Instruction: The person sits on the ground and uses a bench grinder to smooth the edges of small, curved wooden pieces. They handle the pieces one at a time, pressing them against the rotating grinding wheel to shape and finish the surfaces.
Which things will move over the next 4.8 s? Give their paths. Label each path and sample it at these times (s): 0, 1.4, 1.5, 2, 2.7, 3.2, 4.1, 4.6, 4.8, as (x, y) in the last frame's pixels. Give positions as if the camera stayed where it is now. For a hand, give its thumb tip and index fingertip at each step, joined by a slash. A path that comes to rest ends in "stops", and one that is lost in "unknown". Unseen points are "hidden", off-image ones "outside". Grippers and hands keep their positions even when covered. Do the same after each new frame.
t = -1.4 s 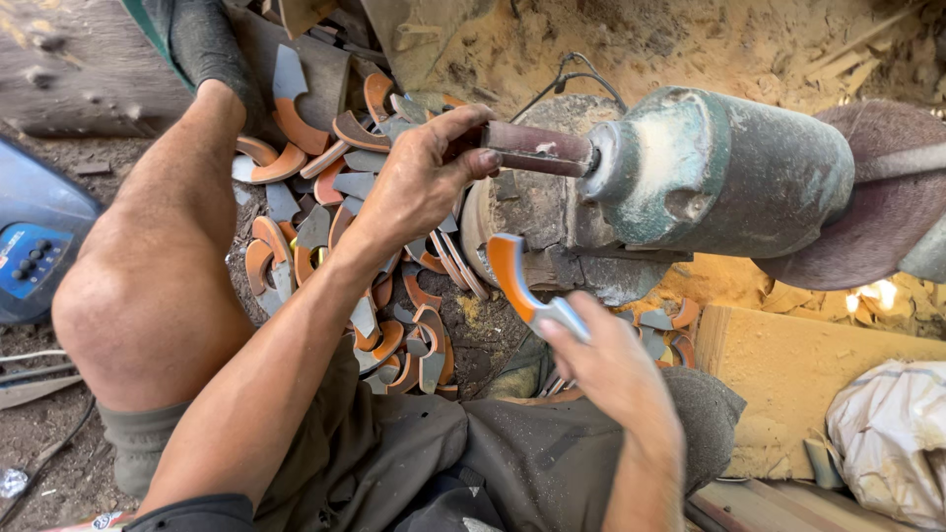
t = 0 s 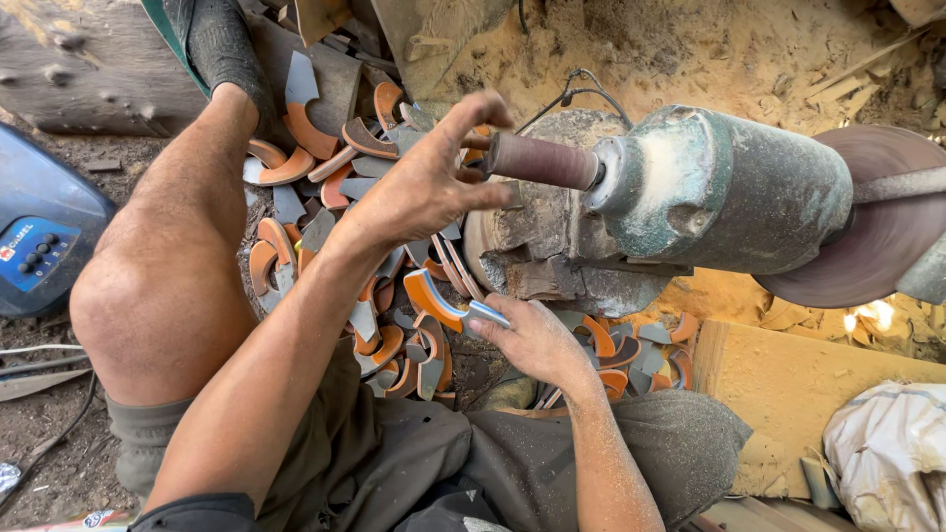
curved orange and grey wooden piece: (448, 312) (553, 165) (606, 171) (458, 328) (448, 312) stops
left hand: (516, 203)/(513, 116) (518, 185)/(503, 139) (514, 179)/(505, 129) (509, 150)/(505, 164) (508, 138)/(508, 157) (515, 204)/(471, 84) (504, 166)/(491, 164) (517, 209)/(467, 79) (514, 208)/(462, 84)
right hand: (470, 324)/(481, 322) (588, 184)/(596, 193) (632, 194)/(635, 219) (493, 331)/(499, 327) (464, 318)/(477, 316) stops

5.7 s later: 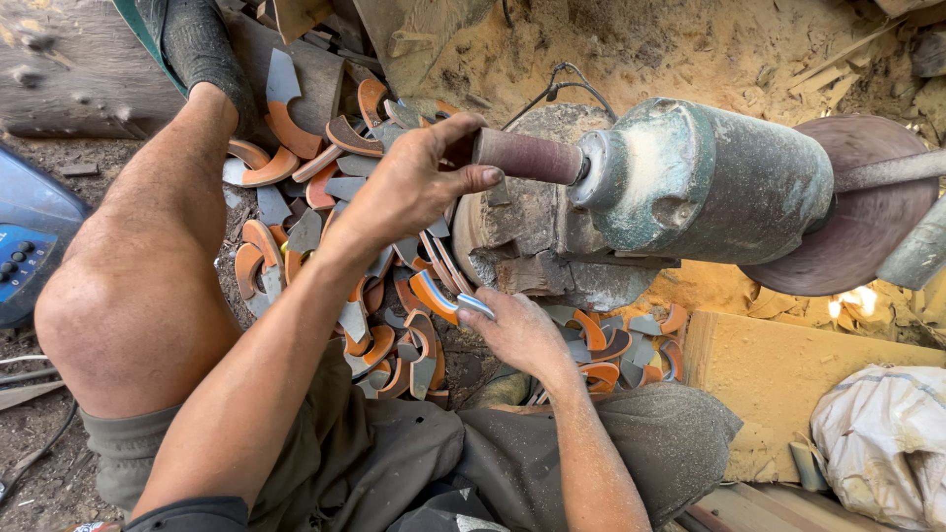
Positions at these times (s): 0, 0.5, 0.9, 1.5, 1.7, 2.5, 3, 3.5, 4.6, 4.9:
curved orange and grey wooden piece: (446, 306) (659, 144) (638, 137) (716, 365) hidden hidden hidden hidden hidden hidden
curved orange and grey wooden piece: (426, 352) (426, 352) (426, 352) (426, 352) (426, 352) (426, 352) (425, 327) (461, 249) (477, 230) (477, 232)
left hand: (498, 184)/(496, 136) (499, 178)/(490, 129) (500, 184)/(495, 146) (521, 177)/(518, 132) (497, 209)/(486, 135) (418, 337)/(442, 329) (423, 334)/(440, 321) (440, 244)/(442, 184) (469, 200)/(483, 186) (469, 200)/(488, 178)
right hand: (462, 314)/(477, 320) (698, 227)/(702, 239) (644, 204)/(640, 227) (733, 402)/(723, 406) (690, 389)/(687, 388) (597, 302)/(633, 258) (599, 292)/(617, 266) (454, 301)/(452, 296) (447, 256)/(455, 266) (445, 256)/(452, 274)

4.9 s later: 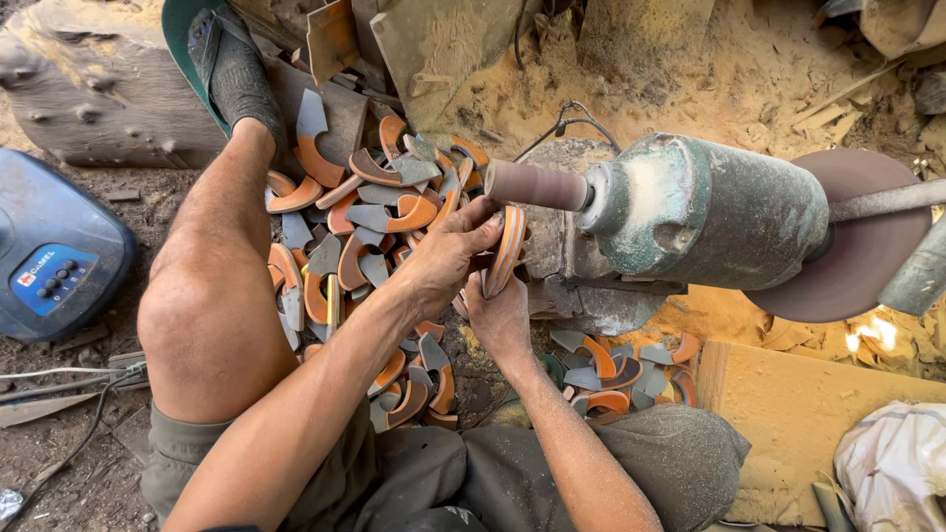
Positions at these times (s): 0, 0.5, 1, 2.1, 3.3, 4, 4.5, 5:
curved orange and grey wooden piece: (504, 251) (501, 247) (503, 237) (521, 153) (510, 257) (495, 243) (516, 199) (515, 200)
left hand: (498, 220)/(516, 199) (498, 214)/(516, 199) (497, 194)/(512, 189) (505, 136)/(522, 137) (513, 228)/(527, 218) (507, 203)/(518, 202) (510, 145)/(523, 154) (512, 154)/(526, 159)
right hand: (471, 275)/(477, 293) (471, 276)/(474, 291) (482, 283)/(483, 300) (500, 221)/(498, 231) (470, 279)/(474, 275) (451, 279)/(447, 280) (492, 246)/(488, 249) (495, 250)/(489, 259)

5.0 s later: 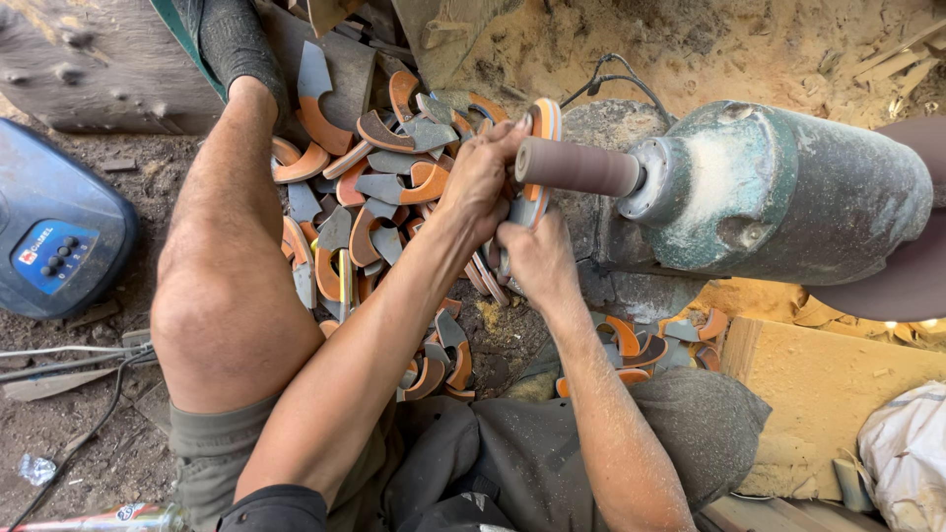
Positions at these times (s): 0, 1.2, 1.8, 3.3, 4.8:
curved orange and grey wooden piece: (535, 186) (504, 233) (522, 162) (525, 237) (540, 158)
left hand: (525, 122)/(541, 127) (513, 175)/(523, 178) (508, 93)/(520, 106) (503, 208)/(528, 183) (521, 80)/(543, 76)
right hand: (506, 232)/(499, 242) (428, 256)/(419, 244) (483, 207)/(475, 197) (557, 266)/(537, 255) (558, 182)/(541, 189)

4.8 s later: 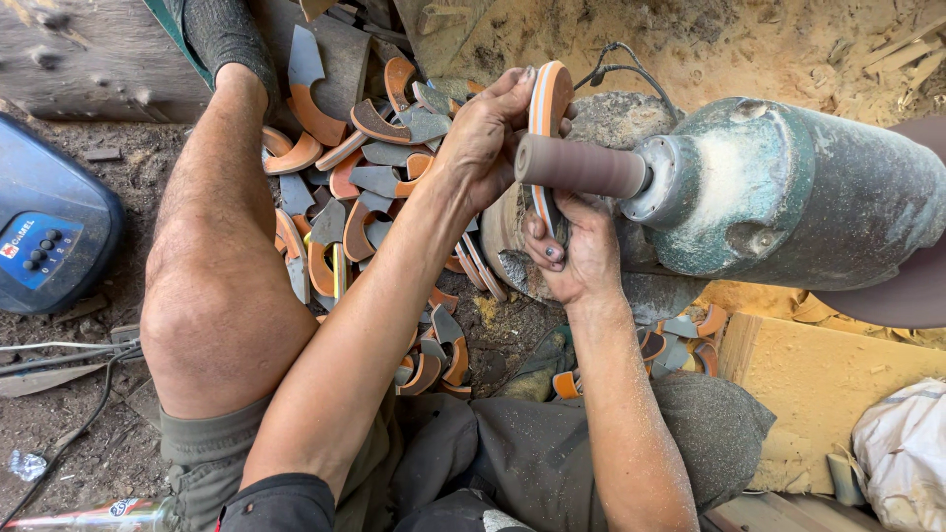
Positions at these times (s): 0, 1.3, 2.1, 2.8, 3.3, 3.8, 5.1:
curved orange and grey wooden piece: (544, 155) (525, 252) (544, 140) (537, 272) (519, 254) (508, 245) (517, 248)
left hand: (524, 73)/(547, 69) (509, 211)/(531, 194) (531, 76)/(525, 89) (519, 235)/(524, 202) (506, 204)/(518, 184) (511, 168)/(529, 153) (519, 190)/(537, 178)
right hand: (562, 180)/(545, 187) (547, 277)/(521, 263) (548, 185)/(530, 196) (553, 285)/(510, 287) (542, 234)/(509, 235) (538, 203)/(500, 189) (543, 225)/(505, 229)

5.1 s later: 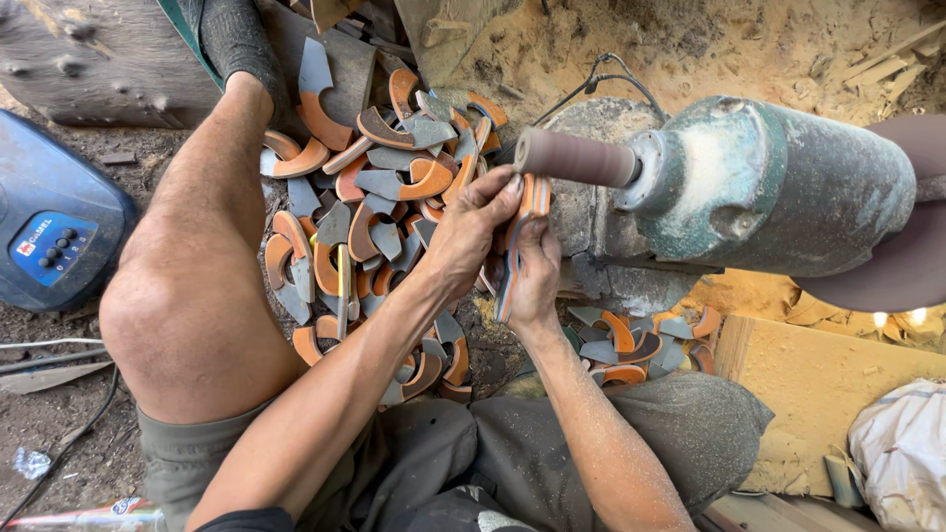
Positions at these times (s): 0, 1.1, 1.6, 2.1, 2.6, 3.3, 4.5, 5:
curved orange and grey wooden piece: (517, 239) (562, 123) (560, 122) (548, 134) (525, 177) (556, 130) (558, 128) (551, 134)
left hand: (519, 184)/(537, 173) (531, 118)/(549, 120) (532, 110)/(549, 111) (520, 139)/(536, 146) (509, 155)/(527, 161) (530, 119)/(544, 118) (538, 109)/(550, 108) (528, 137)/(535, 140)
right hand: (543, 217)/(506, 222) (511, 173)/(503, 184) (507, 169)/(502, 179) (503, 203)/(498, 205) (501, 220)/(519, 225) (502, 193)/(509, 201) (516, 183)/(523, 175) (507, 207)/(513, 214)

